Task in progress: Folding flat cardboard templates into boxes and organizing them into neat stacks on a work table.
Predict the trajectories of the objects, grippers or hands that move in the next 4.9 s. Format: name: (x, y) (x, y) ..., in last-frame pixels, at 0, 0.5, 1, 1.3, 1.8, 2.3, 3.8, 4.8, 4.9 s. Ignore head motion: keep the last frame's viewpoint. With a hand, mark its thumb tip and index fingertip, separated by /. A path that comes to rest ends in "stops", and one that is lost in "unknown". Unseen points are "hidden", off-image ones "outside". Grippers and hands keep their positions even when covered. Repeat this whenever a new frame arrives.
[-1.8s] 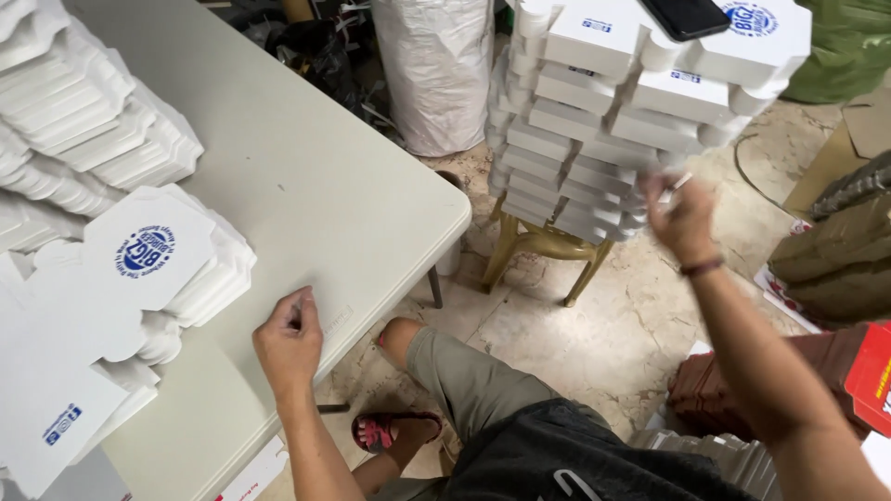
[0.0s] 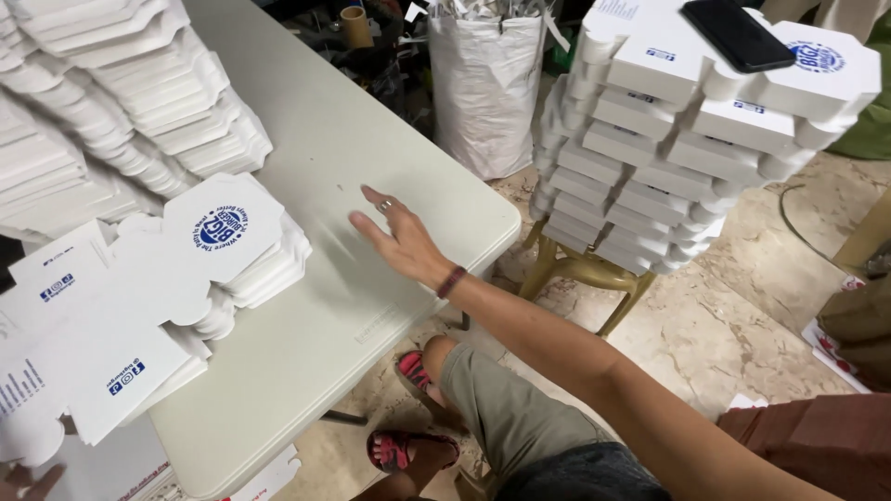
bundle of flat white burger box templates: (125, 299) (125, 299) (145, 285) (134, 291) (122, 292) (139, 283) (422, 312) (371, 269) (369, 267)
right hand: (352, 215)/(362, 190) (257, 198)/(292, 196) (241, 210)/(277, 217) (236, 202)/(282, 198) (233, 203)/(281, 183) (217, 190)/(252, 199) (504, 235)/(498, 233) (479, 206)/(473, 165) (475, 205)/(471, 167)

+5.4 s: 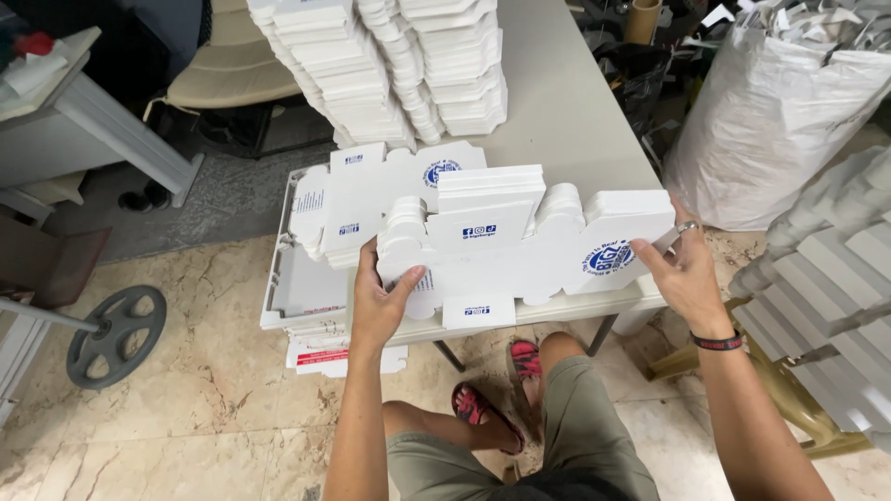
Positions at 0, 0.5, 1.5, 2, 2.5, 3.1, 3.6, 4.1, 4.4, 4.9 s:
bundle of flat white burger box templates: (518, 250) (521, 264) (411, 191) (386, 186) stops
left hand: (425, 269)/(393, 232) (426, 253)/(395, 236) (318, 181)/(301, 181) (318, 181)/(284, 184) (324, 184)/(296, 183) (262, 69)/(266, 99) (278, 57)/(311, 73) (258, 57)/(280, 73) (253, 68)/(271, 77) (308, 202)/(274, 207)
right hand: (634, 239)/(667, 190) (628, 227)/(646, 194) (497, 140)/(518, 116) (455, 155)/(481, 148) (455, 155)/(482, 137) (472, 134)/(508, 100) (470, 132)/(508, 95) (454, 130)/(496, 102) (453, 127)/(492, 97) (502, 130)/(506, 141)

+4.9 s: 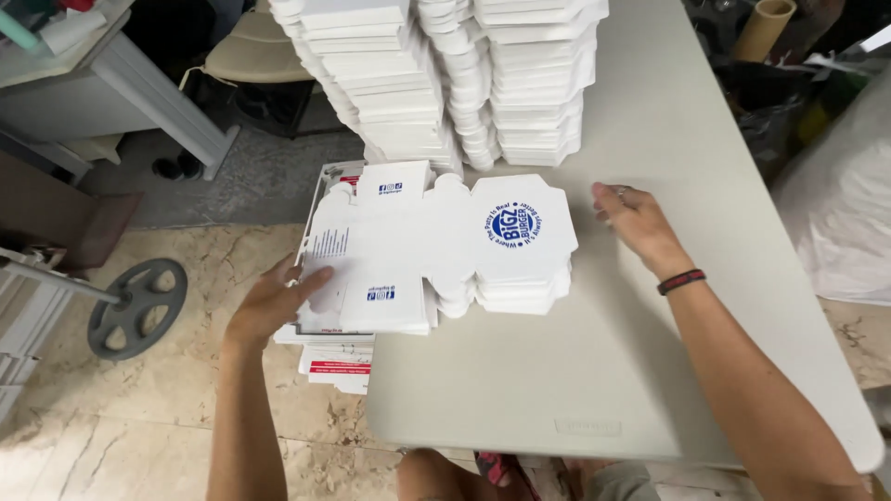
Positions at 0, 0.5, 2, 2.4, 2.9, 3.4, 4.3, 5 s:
bundle of flat white burger box templates: (432, 237) (434, 233) (441, 221) (444, 217) (509, 293) (554, 314) (575, 313) outside
left hand: (338, 264)/(297, 253) (334, 313)/(296, 242) (350, 253)/(321, 251) (350, 253)/(317, 243) (340, 312)/(352, 270) (429, 379)/(413, 325) (530, 461)/(478, 436) outside
right hand: (595, 185)/(593, 194) (547, 208)/(569, 202) (520, 204)/(563, 186) (515, 162)/(518, 183) (689, 319)/(678, 265) (737, 363)/(760, 292) (733, 352)/(767, 336) outside

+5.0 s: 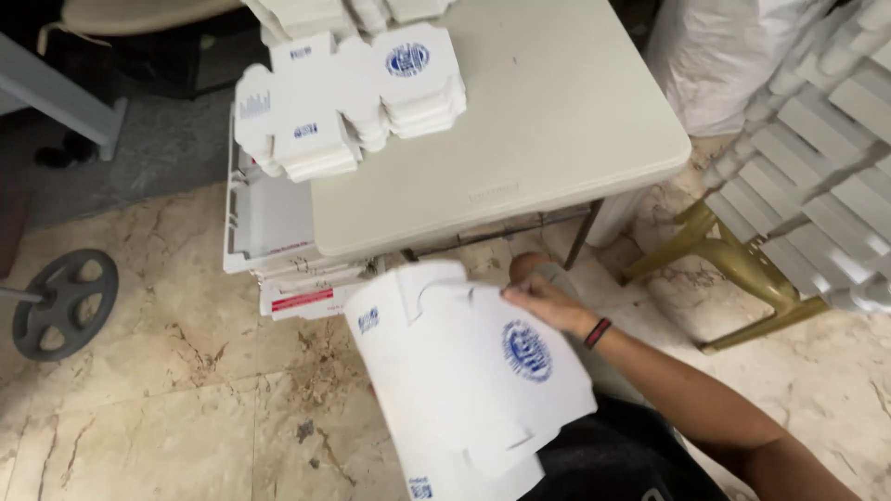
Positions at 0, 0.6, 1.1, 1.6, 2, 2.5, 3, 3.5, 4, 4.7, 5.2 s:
bundle of flat white burger box templates: (459, 383) (469, 397) (476, 390) (487, 388) (501, 398) (508, 396) (498, 377) (494, 376) (492, 358) (485, 358) (482, 353)
left hand: (407, 453)/(410, 434) (451, 329)/(452, 362) (463, 331)/(480, 337) (450, 358)/(457, 390) (436, 382)/(454, 411) (430, 389)/(450, 420) (427, 343)/(446, 378) (424, 335)/(441, 368) (423, 320)/(438, 353) stops
right hand: (504, 295)/(524, 321) (452, 388)/(508, 366) (467, 391)/(498, 366) (575, 305)/(547, 338) (599, 395)/(568, 387) (574, 355)/(539, 329) (564, 365)/(535, 340) (561, 332)/(533, 289) (546, 335)/(521, 311) (540, 336)/(517, 315) (530, 308)/(507, 299)

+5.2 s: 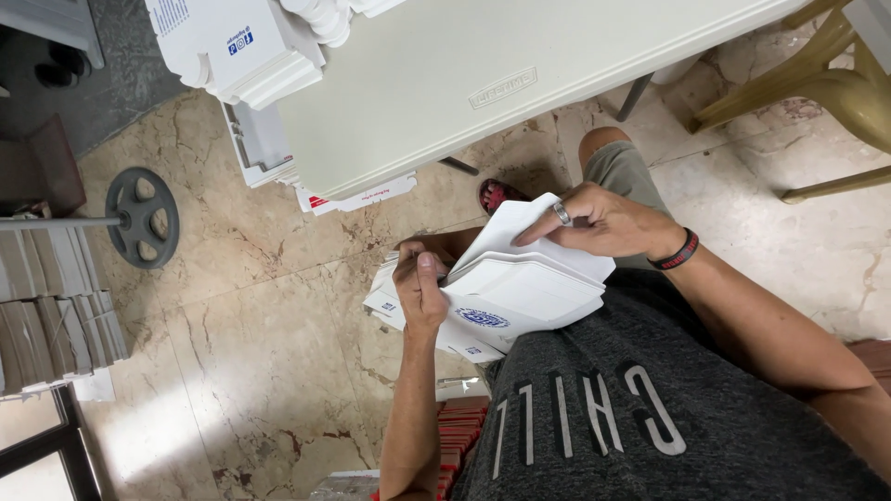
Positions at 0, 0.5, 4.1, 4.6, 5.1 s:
bundle of flat white burger box templates: (490, 285) (493, 289) hidden (552, 182) (565, 242)
right hand: (541, 237)/(511, 230) (552, 278)/(518, 247) unknown

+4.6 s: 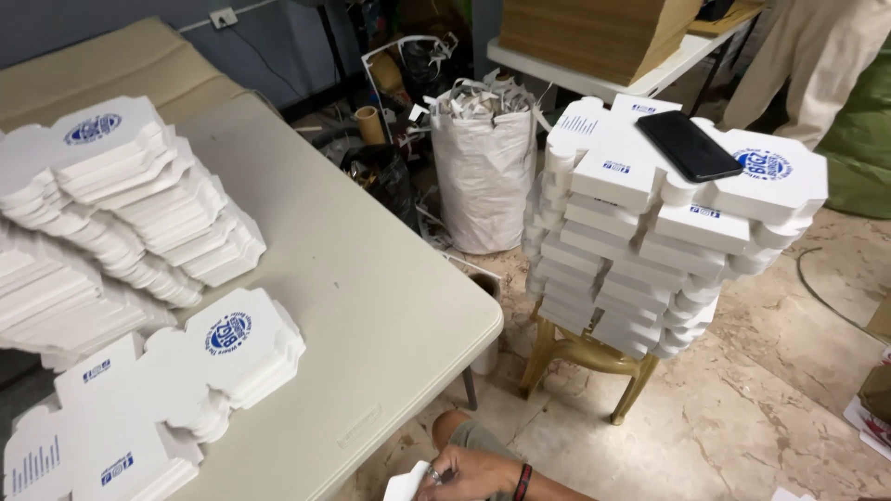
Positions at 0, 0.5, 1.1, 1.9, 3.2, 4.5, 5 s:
bundle of flat white burger box templates: (406, 487) outside outside outside outside outside outside
right hand: (421, 495)/outside outside outside outside outside outside outside

